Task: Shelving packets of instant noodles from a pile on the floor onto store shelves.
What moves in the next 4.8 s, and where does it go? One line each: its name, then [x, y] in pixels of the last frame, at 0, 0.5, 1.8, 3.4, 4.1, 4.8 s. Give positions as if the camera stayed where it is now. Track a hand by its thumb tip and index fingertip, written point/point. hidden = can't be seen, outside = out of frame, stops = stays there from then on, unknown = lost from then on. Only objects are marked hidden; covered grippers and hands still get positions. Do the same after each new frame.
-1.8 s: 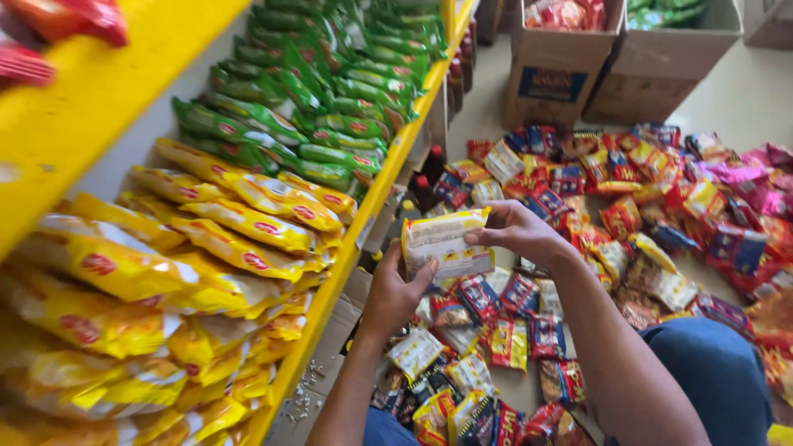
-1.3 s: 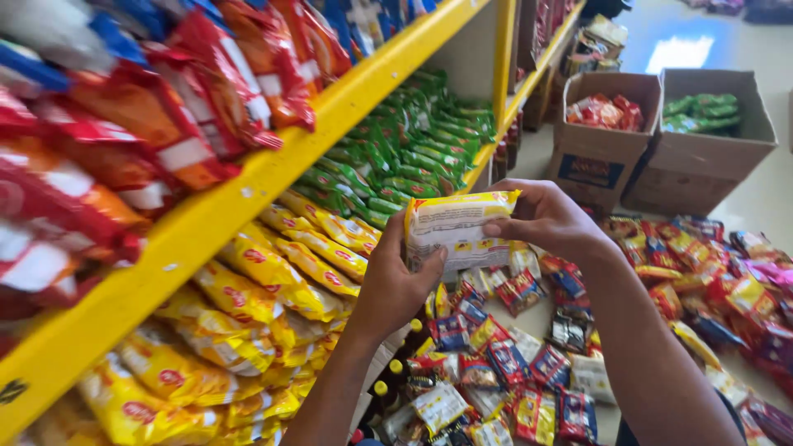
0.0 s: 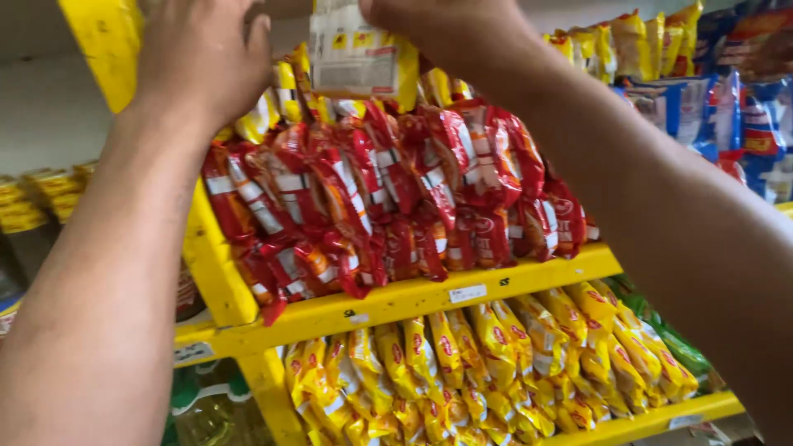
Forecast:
yellow and white noodle packet: [362, 52] [282, 61] [287, 100] hidden hidden hidden
left hand: [258, 17]/[253, 1] [252, 46]/[255, 33] [288, 58]/[274, 42] [657, 201]/[636, 195] outside outside
right hand: [369, 8]/[379, 26] [278, 75]/[279, 49] [309, 104]/[310, 88] [704, 183]/[688, 192] outside outside

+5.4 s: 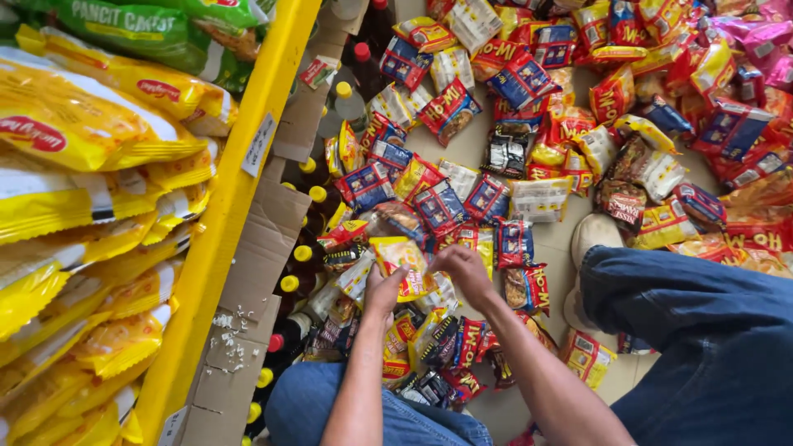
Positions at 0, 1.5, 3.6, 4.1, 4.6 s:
yellow and white noodle packet: [403, 266] [406, 209] hidden hidden hidden
left hand: [407, 265]/[400, 255] [381, 243]/[384, 210] unknown
right hand: [441, 256]/[436, 262] [450, 196]/[426, 176] unknown

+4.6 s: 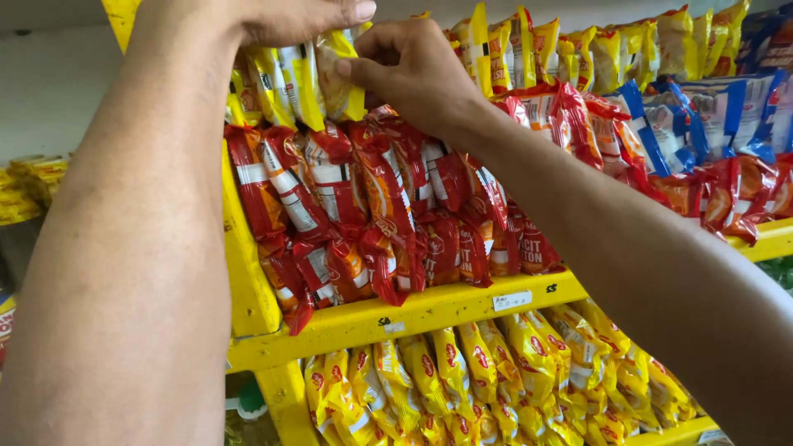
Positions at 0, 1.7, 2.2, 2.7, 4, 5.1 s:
right hand: [340, 66]/[350, 72] [411, 82]/[405, 60] unknown

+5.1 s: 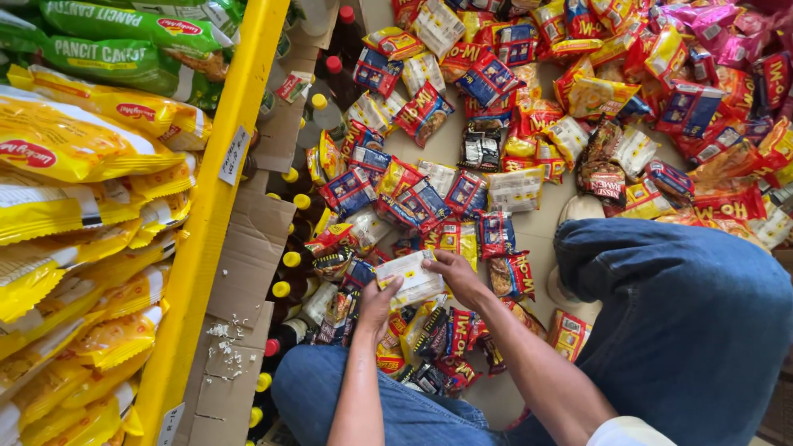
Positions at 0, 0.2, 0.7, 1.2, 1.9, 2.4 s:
yellow and white noodle packet: [410, 278] [411, 280] [410, 276] [398, 261] [326, 282] hidden
left hand: [400, 279]/[401, 271] [403, 279]/[405, 270] [408, 279]/[410, 271] [399, 272]/[395, 256] [323, 347]/[288, 336] unknown
right hand: [423, 261]/[416, 257] [425, 261]/[419, 258] [427, 258]/[419, 255] [421, 248]/[409, 240] [381, 294]/[341, 237] unknown

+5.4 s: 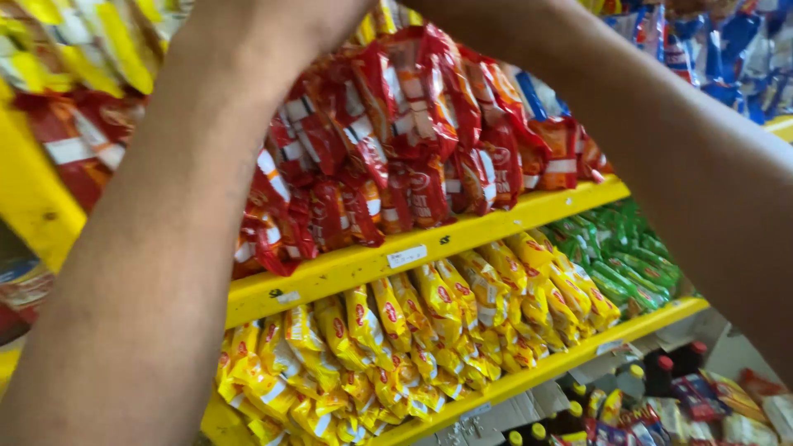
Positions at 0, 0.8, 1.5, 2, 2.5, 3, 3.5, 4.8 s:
yellow and white noodle packet: outside outside outside outside outside outside outside [720, 413]

